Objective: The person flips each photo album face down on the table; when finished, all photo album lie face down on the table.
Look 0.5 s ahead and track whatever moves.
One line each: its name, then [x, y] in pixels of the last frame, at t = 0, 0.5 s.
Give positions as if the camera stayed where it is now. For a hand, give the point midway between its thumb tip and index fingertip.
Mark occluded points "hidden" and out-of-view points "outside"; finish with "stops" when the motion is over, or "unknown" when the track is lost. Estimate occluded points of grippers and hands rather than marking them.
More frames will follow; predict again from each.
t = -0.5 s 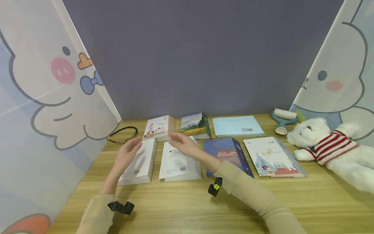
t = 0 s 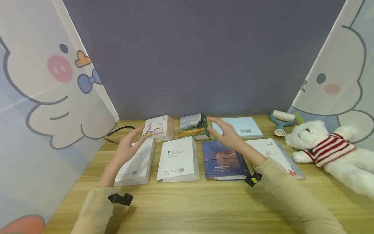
right hand: [208, 124] [253, 118]

